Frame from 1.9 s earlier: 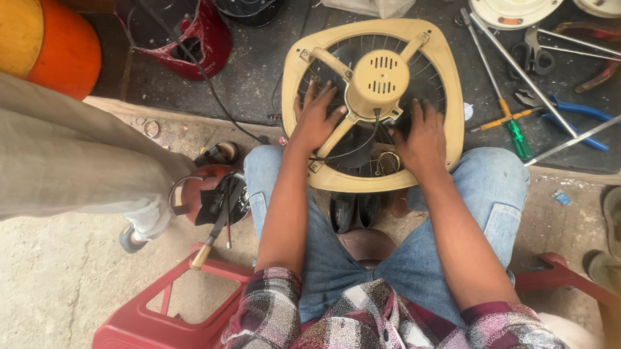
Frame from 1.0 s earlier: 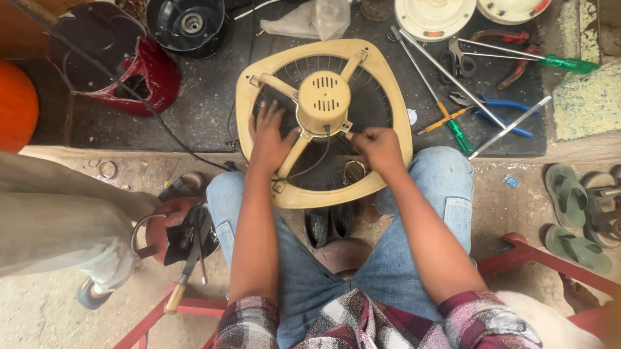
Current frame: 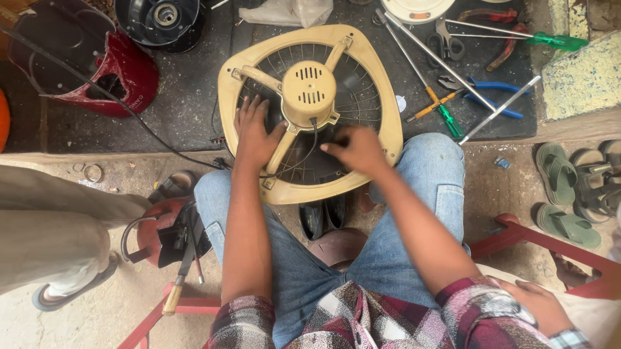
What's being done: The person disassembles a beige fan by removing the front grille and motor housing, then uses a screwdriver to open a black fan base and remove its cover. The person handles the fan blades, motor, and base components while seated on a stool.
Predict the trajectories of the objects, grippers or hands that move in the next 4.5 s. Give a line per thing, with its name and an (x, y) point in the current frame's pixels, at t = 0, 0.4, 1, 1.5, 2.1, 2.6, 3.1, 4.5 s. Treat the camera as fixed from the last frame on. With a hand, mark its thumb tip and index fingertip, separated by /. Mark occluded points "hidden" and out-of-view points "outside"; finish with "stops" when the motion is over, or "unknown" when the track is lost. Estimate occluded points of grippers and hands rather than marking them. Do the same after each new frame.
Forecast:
black fan blades: (312, 153) (313, 150) (334, 132) (344, 117) (348, 118) (321, 141) (300, 152) (331, 149)
right hand: (328, 150)/(340, 144) (340, 123)/(351, 137) (332, 138)/(355, 96) (363, 119)/(375, 144) (358, 118)/(367, 109) (333, 139)/(349, 108) (351, 117)/(354, 117) (339, 134)/(355, 106)

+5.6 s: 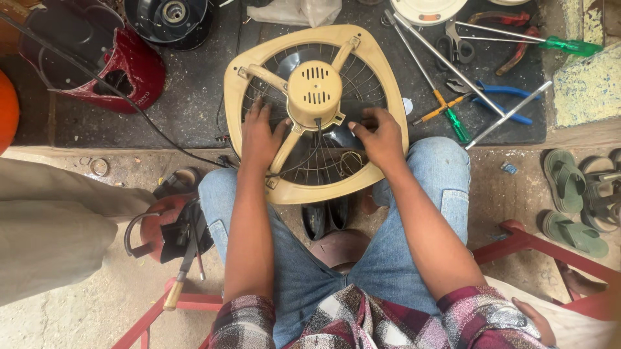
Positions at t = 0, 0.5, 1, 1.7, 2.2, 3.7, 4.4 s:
black fan blades: (338, 136) (343, 124) (319, 152) (351, 129) (338, 138) (333, 145) (328, 138)
left hand: (287, 122)/(268, 104) (290, 123)/(274, 109) (287, 118)/(273, 103) (285, 116)/(268, 101) (286, 116)/(269, 103) (244, 99)/(211, 89) (225, 103)/(203, 101)
right hand: (351, 126)/(364, 114) (342, 136)/(360, 101) (354, 116)/(371, 134) (312, 168)/(312, 162) (342, 131)/(357, 110) (351, 136)/(371, 105) (355, 177)/(352, 176)

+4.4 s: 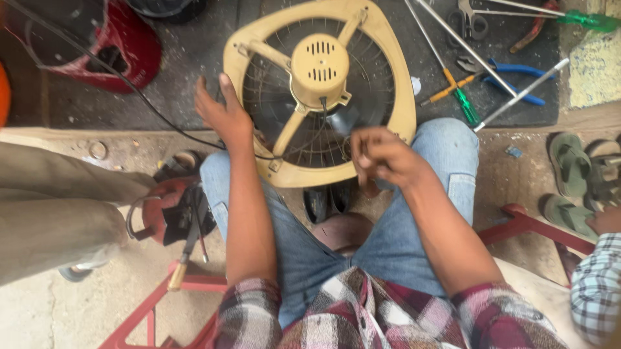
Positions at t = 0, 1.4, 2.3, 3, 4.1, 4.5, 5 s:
beige exhaust fan: (320, 84) (319, 95) (317, 96) (316, 96) (318, 90) (318, 92) (317, 104)
black fan blades: (335, 118) (353, 114) (352, 114) (350, 116) (343, 128) (343, 129) (336, 137)
left hand: (225, 80)/(202, 79) (278, 99)/(276, 109) (276, 101)/(276, 108) (271, 99)/(266, 102) (187, 96)/(216, 64) (235, 84)/(240, 86) (324, 144)/(317, 139)
right hand: (363, 159)/(360, 158) (383, 95)/(388, 85) (377, 97)/(381, 86) (371, 102)/(379, 86) (357, 110)/(362, 101) (356, 111)/(356, 102) (353, 120)/(353, 106)

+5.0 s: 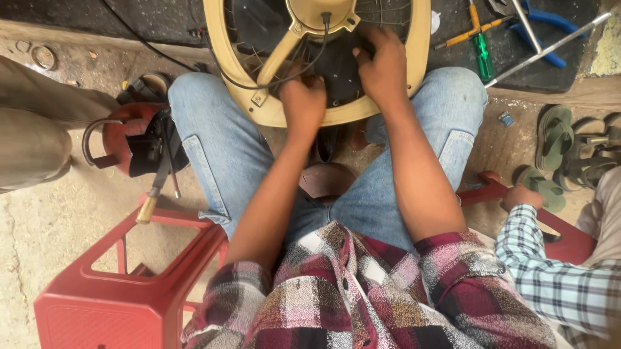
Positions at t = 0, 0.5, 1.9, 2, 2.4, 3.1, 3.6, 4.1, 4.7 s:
beige exhaust fan: (320, 19) (324, 31) (325, 12) stops
black fan blades: (336, 70) (334, 78) (338, 69) (336, 71) (353, 41) (333, 58) (339, 54) (343, 59) (363, 31)
left hand: (320, 77)/(313, 70) (324, 72)/(315, 59) (324, 60)/(306, 46) (324, 59)/(295, 44) (332, 71)/(300, 35) (344, 76)/(307, 38) (326, 75)/(322, 41) (325, 69)/(320, 41) (340, 74)/(320, 40)
right hand: (360, 51)/(363, 30) (337, 72)/(350, 34) (348, 51)/(360, 33) (343, 54)/(356, 55) (357, 51)/outside (354, 41)/(374, 7) (358, 40)/(379, 3) stops

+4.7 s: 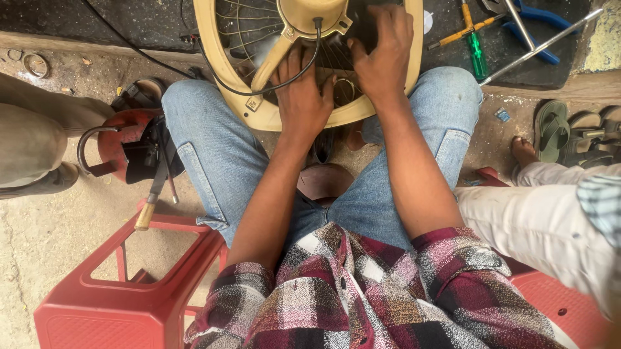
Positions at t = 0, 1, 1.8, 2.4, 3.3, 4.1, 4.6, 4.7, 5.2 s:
beige exhaust fan: (311, 19) (311, 21) (310, 20) (311, 22) (312, 31) stops
black fan blades: (354, 35) (329, 58) (338, 57) (331, 52) (315, 66) (313, 71) (311, 72) (311, 72) (314, 66)
left hand: (332, 79)/(311, 46) (329, 78)/(310, 48) (327, 76)/(313, 49) (332, 77)/(303, 46) (332, 89)/(283, 47) (331, 90)/(284, 53) (330, 90)/(287, 56) (329, 91)/(286, 56) (316, 87)/(281, 47)
right hand: (352, 43)/(370, 9) (343, 49)/(359, 8) (354, 33)/(364, 39) (341, 55)/(363, 7) (321, 68)/(323, 57) (319, 67)/(324, 58) (318, 66)/(323, 58) (318, 65)/(323, 58) (326, 55)/(332, 50)

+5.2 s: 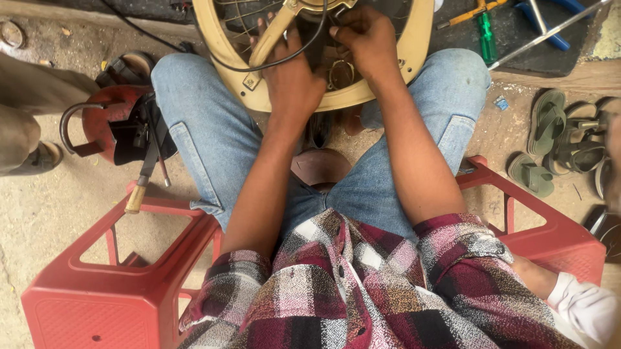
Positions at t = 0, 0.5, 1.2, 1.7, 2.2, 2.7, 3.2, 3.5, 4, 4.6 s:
beige exhaust fan: (318, 5) (320, 0) outside outside outside outside outside stops
black fan blades: (320, 41) (340, 27) (331, 30) (337, 33) (344, 21) (348, 41) (348, 25) (347, 24) (338, 30) (338, 26)
left hand: (320, 65)/(286, 18) (295, 59)/(291, 13) (328, 54)/(319, 18) (342, 66)/(324, 13) (320, 64)/(322, 17) (326, 60)/(327, 13) (341, 53)/(326, 10) (339, 55)/(325, 13) (335, 51)/(312, 18) (335, 49)/(314, 15)
right hand: (333, 29)/(340, 23) (361, 11)/outside (350, 19)/(364, 5) (354, 15)/(366, 2) (353, 18)/(367, 3) (358, 15)/outside outside (367, 9)/outside (353, 18)/outside (354, 8)/(360, 6)

